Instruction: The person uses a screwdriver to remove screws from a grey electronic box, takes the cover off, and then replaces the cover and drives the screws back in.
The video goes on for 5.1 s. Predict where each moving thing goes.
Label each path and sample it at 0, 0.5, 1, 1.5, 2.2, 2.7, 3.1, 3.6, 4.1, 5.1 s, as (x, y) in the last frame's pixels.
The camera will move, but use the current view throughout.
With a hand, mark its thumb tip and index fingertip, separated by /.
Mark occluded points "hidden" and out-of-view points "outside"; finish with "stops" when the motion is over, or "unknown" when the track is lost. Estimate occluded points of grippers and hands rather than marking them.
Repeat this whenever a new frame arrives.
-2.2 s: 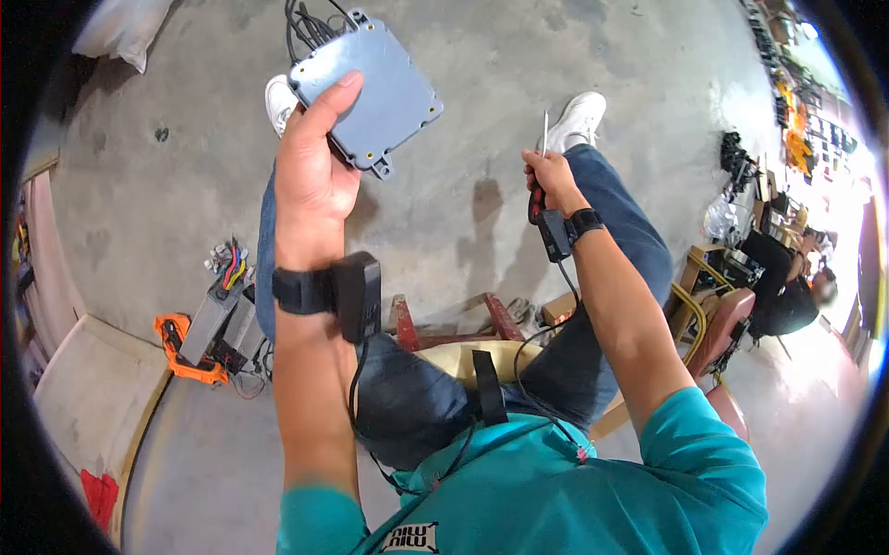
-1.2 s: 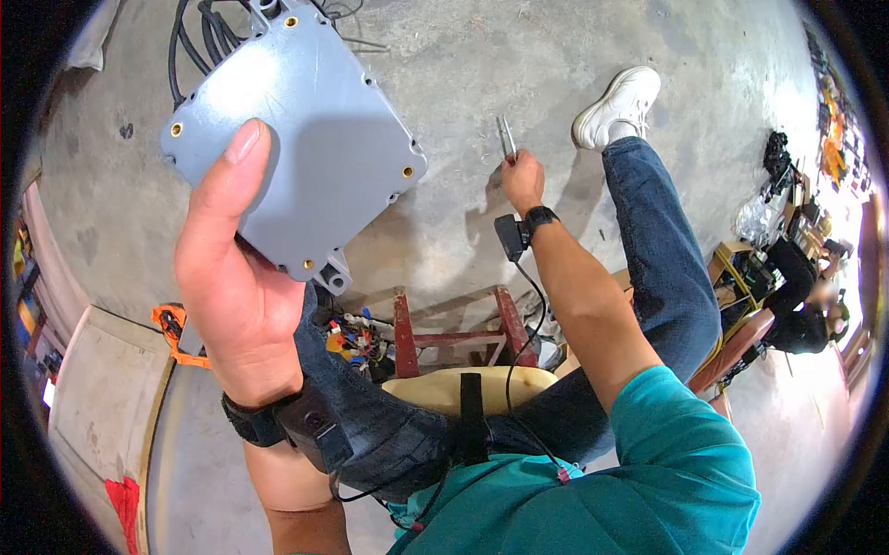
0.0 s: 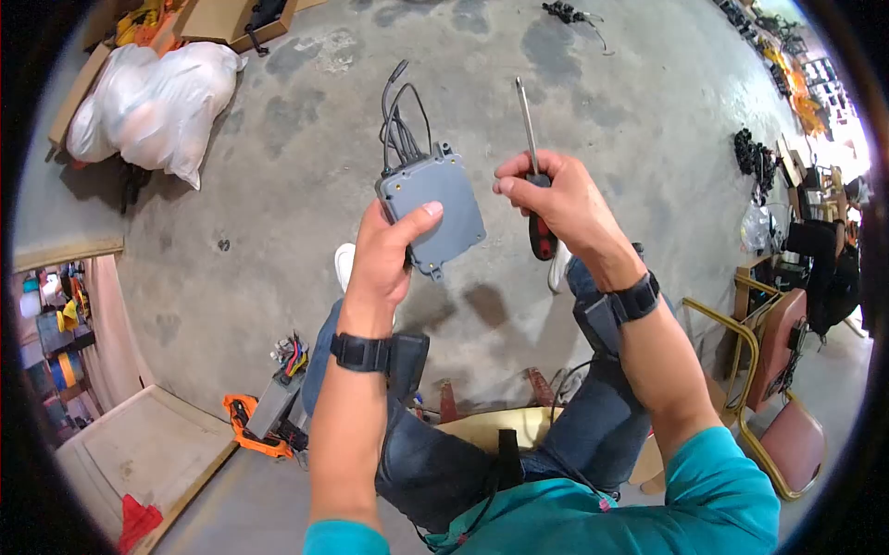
grey electronic box with cables: (432, 211) (451, 197) (468, 197) (475, 195) (469, 198) (475, 198) (476, 201) (472, 200) (444, 205) (395, 195)
black and red screwdriver: (538, 183) (538, 160) (545, 158) (541, 162) (531, 167) (540, 162) (535, 166) (529, 163) (524, 172) hidden
small metal screw: (496, 187) (499, 164) (503, 155) (497, 159) hidden hidden hidden hidden (467, 161) (404, 148)
left hand: (435, 205)/(435, 176) (453, 193)/(453, 171) (463, 189)/(469, 169) (488, 193)/(480, 172) (489, 203)/(474, 180) (489, 203)/(476, 178) (491, 204)/(483, 177) (488, 201)/(480, 176) (456, 188)/(452, 174) (392, 176)/(393, 172)
right hand: (502, 185)/(502, 180) (507, 160)/(506, 163) (514, 156)/(511, 160) (510, 165)/(510, 156) (509, 171)/(507, 160) (505, 167)/(503, 148) (504, 167)/(493, 159) (506, 168)/(492, 159) (501, 145)/(491, 138) (503, 238)/(508, 239)

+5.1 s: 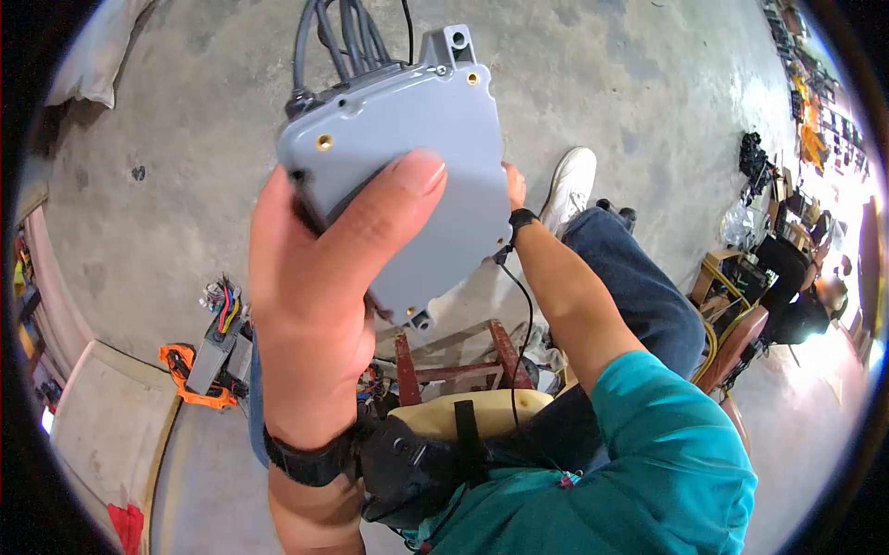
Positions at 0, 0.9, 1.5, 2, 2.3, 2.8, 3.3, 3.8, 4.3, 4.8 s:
grey electronic box with cables: (403, 187) (546, 196) (559, 180) (551, 176) (552, 177) (554, 182) (552, 191) (562, 205) (519, 199) (412, 187)
black and red screwdriver: hidden (689, 209) (665, 198) (658, 193) (659, 192) (657, 192) (690, 187) (664, 184) (678, 175) (629, 156)
left hand: (410, 156)/(393, 114) (588, 191)/(556, 142) (596, 203)/(572, 158) (591, 208)/(561, 157) (591, 211)/(559, 152) (591, 216)/(562, 164) (590, 202)/(555, 154) (603, 228)/(567, 167) (575, 183)/(534, 127) (463, 181)/(430, 114)
right hand: (488, 174)/(494, 176) (646, 179)/(645, 163) (627, 191)/(630, 167) (613, 190)/(616, 168) (613, 191)/(612, 171) (614, 188)/(609, 169) (651, 166)/(648, 134) (625, 177)/(623, 141) (646, 149)/(634, 141) (626, 149)/(604, 121)

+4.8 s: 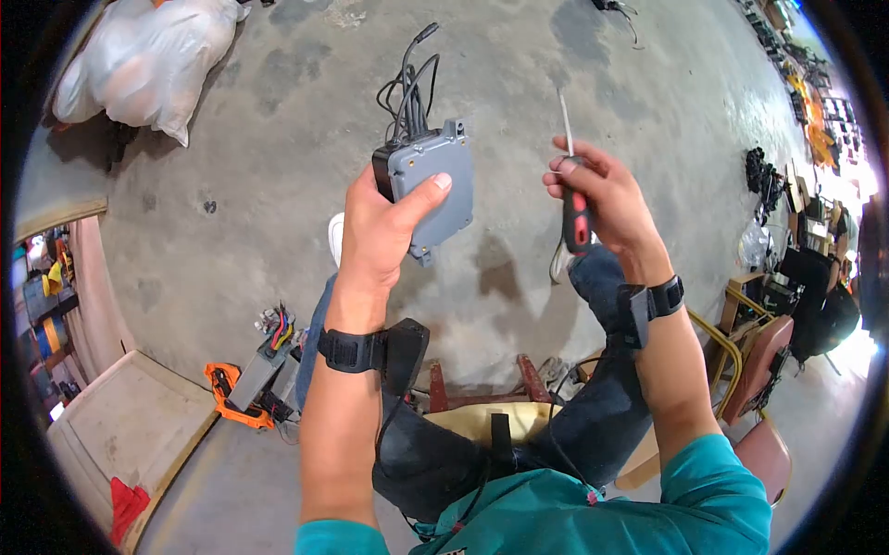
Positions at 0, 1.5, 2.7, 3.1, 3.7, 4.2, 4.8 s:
grey electronic box with cables: (426, 187) (406, 164) (405, 154) stops
black and red screwdriver: (572, 169) (545, 152) (539, 154) (535, 150) (531, 150) stops
left hand: (447, 178)/(435, 154) (428, 165)/(405, 143) (429, 167)/(395, 130) stops
right hand: (563, 163)/(556, 151) (586, 170)/(586, 147) (592, 153)/(578, 160) (580, 170)/(590, 146) stops

